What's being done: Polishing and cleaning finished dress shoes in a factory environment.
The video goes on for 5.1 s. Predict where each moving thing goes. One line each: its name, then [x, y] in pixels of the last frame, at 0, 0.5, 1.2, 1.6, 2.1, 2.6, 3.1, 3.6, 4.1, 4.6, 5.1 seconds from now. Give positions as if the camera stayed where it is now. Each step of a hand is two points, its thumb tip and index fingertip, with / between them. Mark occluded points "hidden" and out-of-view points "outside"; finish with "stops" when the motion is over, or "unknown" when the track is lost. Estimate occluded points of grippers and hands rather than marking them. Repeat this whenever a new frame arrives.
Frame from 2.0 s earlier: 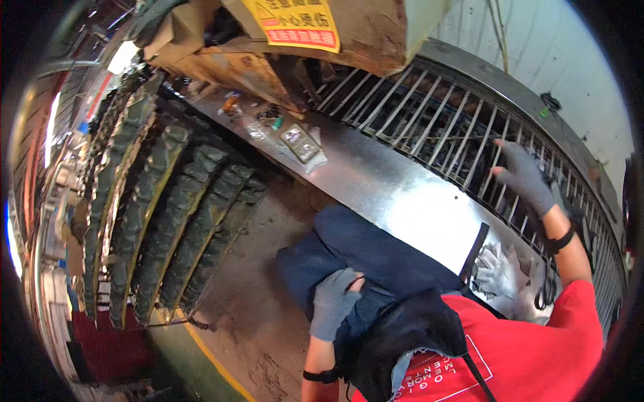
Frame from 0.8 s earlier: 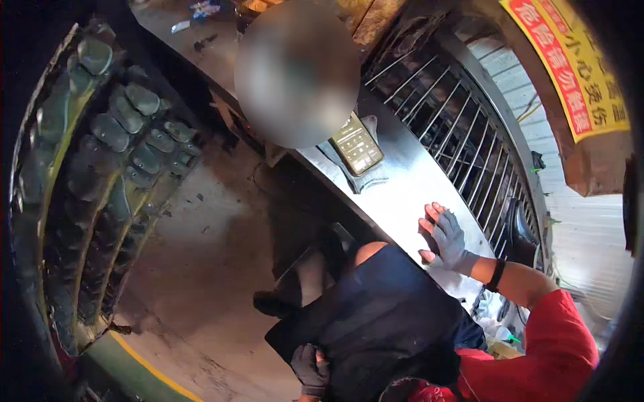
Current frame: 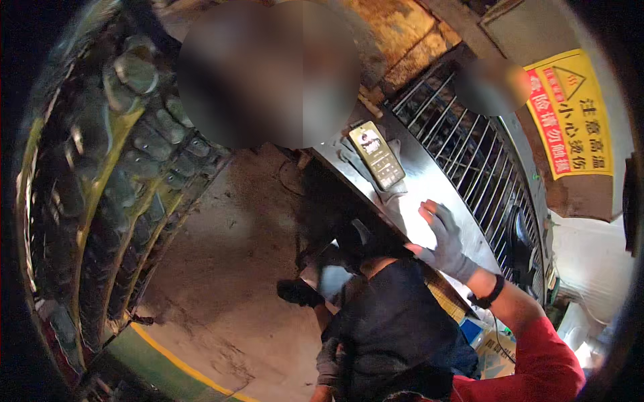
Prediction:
clear drinking bottle: [309, 122] [302, 151] outside hidden hidden hidden hidden hidden hidden [296, 171] [326, 95]
metal bottle cap: [302, 82] [292, 109] outside outside outside outside outside hidden hidden [312, 134] [335, 51]
left hand: [343, 347]/[339, 342] [308, 371]/[304, 362] outside outside [204, 375]/[194, 376] unknown
right hand: [407, 245]/[420, 203] [319, 122]/[312, 109] outside unknown

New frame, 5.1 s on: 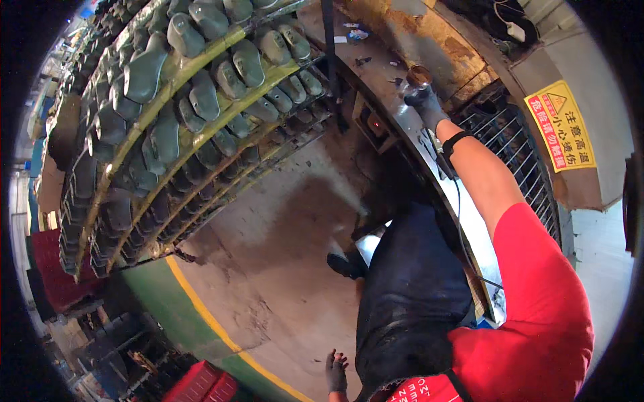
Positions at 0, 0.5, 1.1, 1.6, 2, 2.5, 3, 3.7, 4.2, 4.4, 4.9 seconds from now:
clear drinking bottle: [410, 100] [403, 121] stops
metal bottle cap: [419, 77] [417, 94] stops
left hand: [336, 358]/[333, 352] [296, 324]/[297, 320] [274, 312]/[278, 312] [223, 280]/[228, 281] [274, 307]/[280, 312] [278, 305]/[281, 302] [320, 337]/[322, 341] [282, 311]/[284, 313] [305, 319]/[310, 321] stops
right hand: [416, 83]/[406, 78] [454, 282]/[450, 280] [442, 270]/[440, 270] [435, 272]/[430, 264] [451, 277]/[449, 275] [437, 254]/[433, 253] [453, 273]/[449, 273] [389, 235]/[395, 216] [394, 232]/[398, 223] stops

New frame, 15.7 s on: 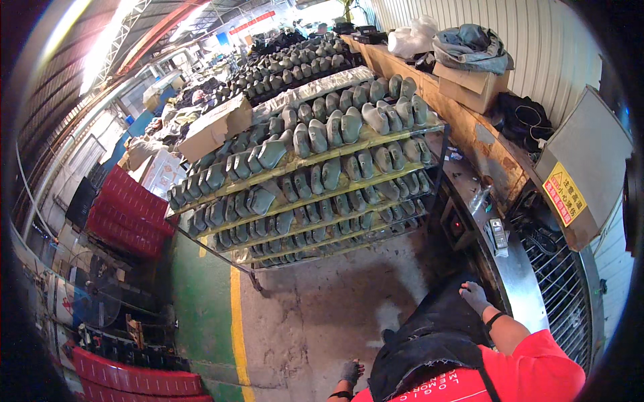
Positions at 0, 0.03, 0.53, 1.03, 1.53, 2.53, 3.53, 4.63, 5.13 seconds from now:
left hand: [357, 357]/[362, 359] [357, 357]/[362, 359] [364, 355]/[363, 360] [352, 359]/[361, 359] [355, 356]/[364, 360] [360, 365]/[365, 368] [360, 360]/[365, 363] [368, 360]/[373, 361] [391, 392]/[394, 393]
right hand: [460, 291]/[463, 286] [460, 291]/[463, 286] [460, 291]/[464, 286] [460, 291]/[463, 287] [460, 290]/[464, 285] [461, 291]/[464, 286] [461, 291]/[464, 286] [472, 302]/[479, 290] [493, 314]/[494, 309]

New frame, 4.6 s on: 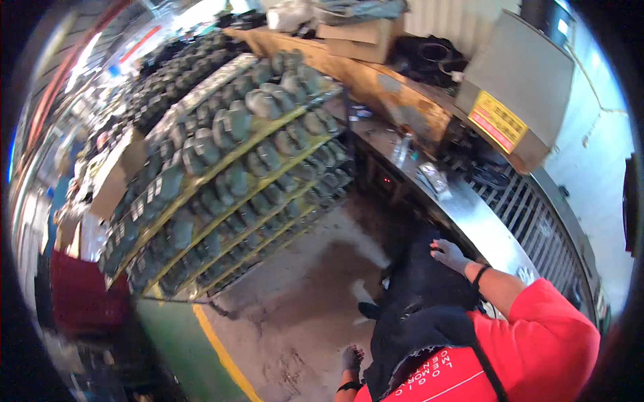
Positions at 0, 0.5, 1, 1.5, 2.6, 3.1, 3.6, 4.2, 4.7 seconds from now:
left hand: [355, 343]/[360, 343] [393, 362]/[396, 362] outside [412, 391]/[411, 391] [423, 308]/[417, 314] [427, 346]/[422, 347] [386, 320]/[373, 312] [381, 360]/[377, 365] [379, 318]/[368, 312]
right hand: [431, 255]/[434, 240] [459, 260]/[457, 254] [472, 236]/[473, 214] [471, 233]/[472, 215] [463, 255]/[459, 248] [473, 264]/[478, 261] [462, 244]/[455, 237] [488, 225]/[489, 219] [445, 233]/[441, 227]

